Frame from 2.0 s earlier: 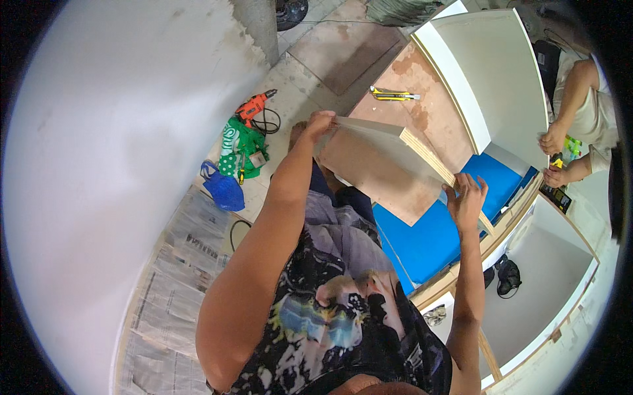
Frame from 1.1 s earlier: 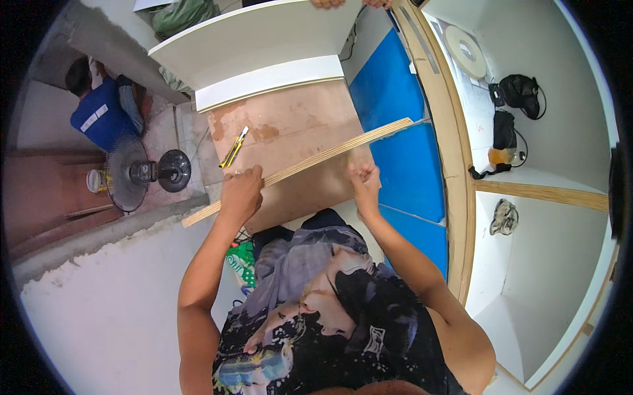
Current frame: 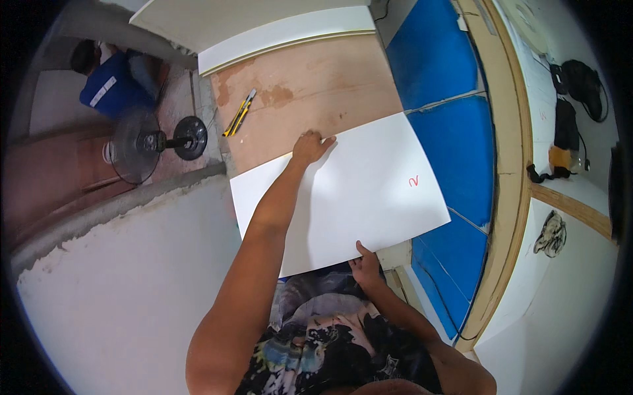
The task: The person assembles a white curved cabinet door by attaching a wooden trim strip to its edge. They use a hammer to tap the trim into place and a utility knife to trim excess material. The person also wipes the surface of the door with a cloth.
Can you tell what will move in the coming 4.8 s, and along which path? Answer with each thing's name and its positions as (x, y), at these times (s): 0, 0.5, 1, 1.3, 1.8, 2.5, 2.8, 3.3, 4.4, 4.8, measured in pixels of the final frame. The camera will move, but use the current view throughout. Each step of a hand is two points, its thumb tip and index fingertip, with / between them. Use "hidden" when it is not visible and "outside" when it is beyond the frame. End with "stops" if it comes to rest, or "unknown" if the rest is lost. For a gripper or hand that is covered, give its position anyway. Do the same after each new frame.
white laminated plywood door panel: (341, 196) (342, 184) (291, 108) (193, 128) (295, 132) (310, 129) (279, 148) (242, 161) (235, 173) (237, 175)
yellow utility knife: (239, 113) (239, 113) (239, 113) (239, 113) (239, 113) (239, 113) (239, 113) (252, 108) (257, 169) (260, 163)
left hand: (333, 141)/(318, 140) (313, 110)/(297, 113) (178, 88)/(194, 86) (200, 147)/(227, 126) (287, 149)/(318, 138) (297, 151)/(325, 152) (246, 176)/(255, 179) (253, 112)/(252, 108) (266, 170)/(262, 172) (268, 166)/(264, 167)
right hand: (358, 242)/(360, 239) (349, 247)/(357, 234) (383, 234)/(396, 195) (324, 276)/(330, 251) (316, 153)/(314, 127) (337, 125)/(324, 110) (342, 132)/(332, 119) (256, 165)/(245, 152) (249, 170)/(243, 156) (249, 168)/(241, 155)

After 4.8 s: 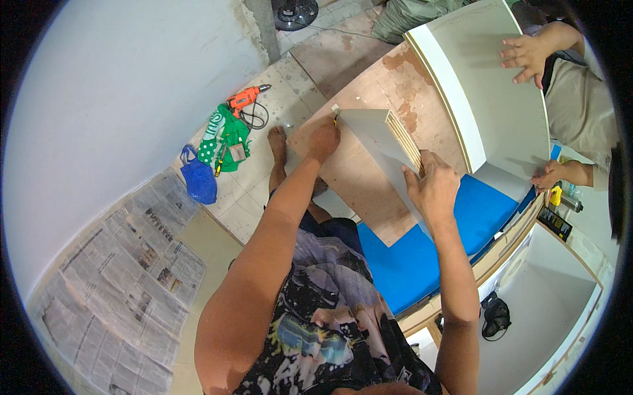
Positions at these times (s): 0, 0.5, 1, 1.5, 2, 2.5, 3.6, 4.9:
white laminated plywood door panel: (389, 153) (389, 154) (389, 153) (408, 160) (387, 178) (368, 157) (371, 165) (369, 158)
yellow utility knife: (335, 119) (336, 118) (339, 101) (341, 83) (391, 87) stops
left hand: (336, 129)/(329, 123) (335, 128)/(332, 121) (332, 134)/(330, 131) (343, 95)/(339, 83) (366, 85)/(365, 72) (301, 98)/(295, 102) (311, 110)/(312, 117) (316, 108)/(315, 116)
right hand: (408, 170)/(419, 161) (409, 172)/(420, 162) (409, 171)/(420, 162) (409, 174)/(418, 164) (422, 215)/(433, 197) (420, 209)/(426, 194) (421, 203)/(428, 190) (417, 201)/(426, 190)

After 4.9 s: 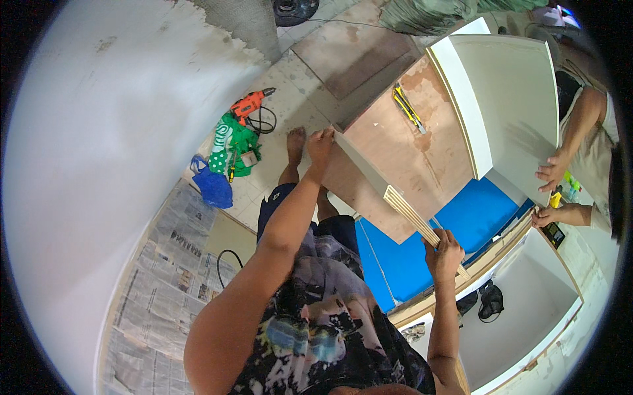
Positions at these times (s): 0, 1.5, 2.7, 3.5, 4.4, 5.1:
white laminated plywood door panel: (388, 193) (384, 198) (378, 227) (380, 197) (383, 177) (383, 177)
left hand: (331, 129)/(330, 135) (324, 126)/(325, 127) (299, 162)/(291, 162) (311, 143)/(306, 140) (375, 277)/(393, 264) (460, 392)/(462, 390)
right hand: (427, 240)/(436, 233) (427, 240)/(432, 231) (440, 259)/(417, 253) (410, 246)/(417, 239) (381, 249)/(385, 232) (394, 333)/(396, 331)

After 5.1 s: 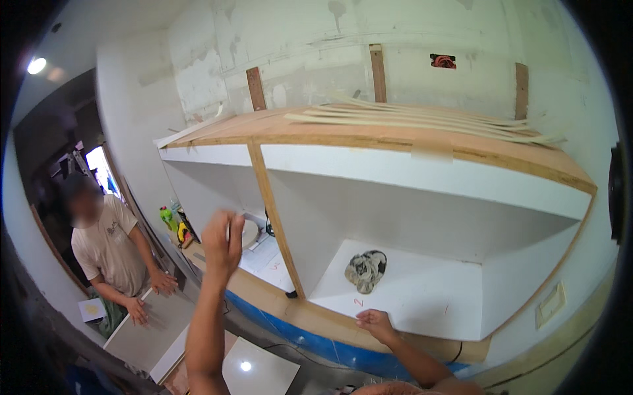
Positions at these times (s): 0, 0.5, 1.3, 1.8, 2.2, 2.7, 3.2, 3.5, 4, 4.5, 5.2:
cream edge banding strip: (430, 113) (430, 113) (450, 120) (402, 62) (315, 128) (106, 369) outside outside outside outside outside
left hand: (238, 217)/(233, 223) (325, 84)/(315, 85) (348, 98)/(353, 94) (282, 6)/(280, 5) unknown
right hand: (355, 323)/(355, 318) (397, 311)/(399, 312) (404, 307)/(407, 309) (407, 305)/(410, 308) (407, 301)/(409, 304) (260, 377)/(237, 320) (230, 369)/(223, 361) (260, 347)/(254, 342) (301, 358)/(301, 356) (312, 358)/(312, 360) (308, 354)/(306, 355)

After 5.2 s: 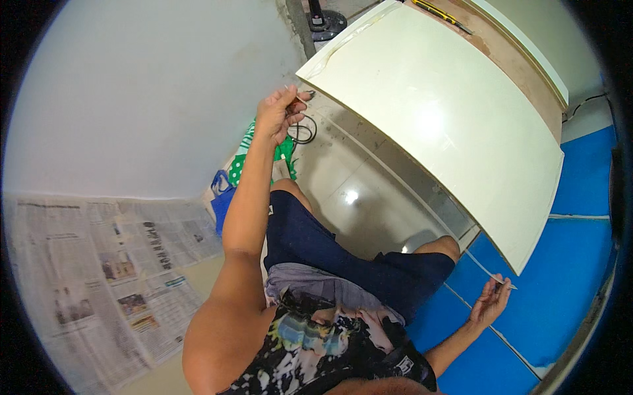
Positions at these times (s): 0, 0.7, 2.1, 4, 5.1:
cream edge banding strip: (404, 181) (395, 236) (452, 261) (472, 215) (463, 208)
left hand: (294, 87)/(302, 94) (269, 102)/(266, 98) (437, 255)/(465, 260) (462, 210)/(484, 220) (450, 194)/(470, 205)
right hand: (508, 286)/(504, 278) (496, 268)/(496, 263) (489, 275)/(506, 267) (506, 259)/(522, 267) (490, 238)/(492, 231)

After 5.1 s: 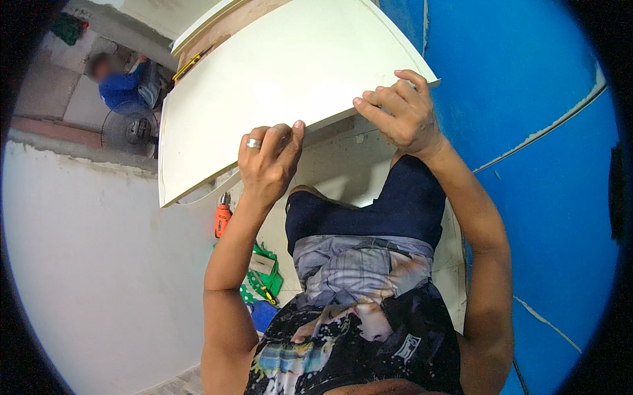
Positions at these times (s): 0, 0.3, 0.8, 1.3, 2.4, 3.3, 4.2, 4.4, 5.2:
cream edge banding strip: (305, 132) (292, 135) (253, 163) (246, 158) (220, 181) (219, 173) (210, 176) (225, 173) (292, 139)
left hand: (293, 140)/(303, 123) (296, 141)/(301, 122) (229, 189)/(223, 173) (231, 176)/(224, 165) (202, 214)/(193, 201) (192, 197)/(184, 186) (181, 205)/(169, 198) (213, 188)/(177, 189) (276, 148)/(250, 105)
right hand: (369, 109)/(359, 102) (368, 109)/(359, 102) (288, 149)/(273, 142) (284, 140)/(273, 139) (236, 169)/(222, 166) (232, 170)/(219, 165) (213, 178)/(203, 178) (215, 182)/(203, 179) (429, 79)/(420, 59)

